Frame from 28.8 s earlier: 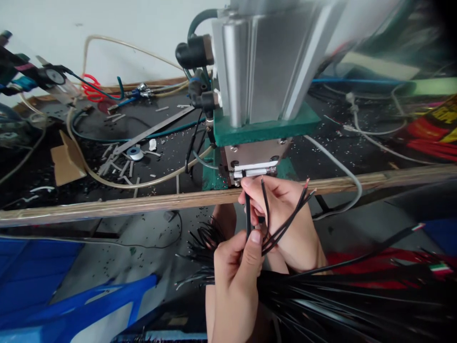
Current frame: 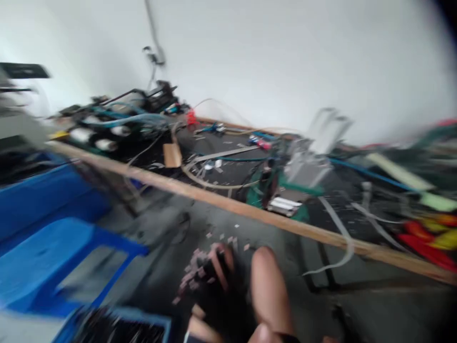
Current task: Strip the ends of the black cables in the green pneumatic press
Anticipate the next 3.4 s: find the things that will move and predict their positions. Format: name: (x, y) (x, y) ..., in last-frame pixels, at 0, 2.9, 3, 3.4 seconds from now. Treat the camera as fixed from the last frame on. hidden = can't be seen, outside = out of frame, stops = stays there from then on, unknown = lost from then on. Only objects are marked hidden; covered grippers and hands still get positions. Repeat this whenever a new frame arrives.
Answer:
single black cable: hidden (303, 258) (298, 254) (272, 241)

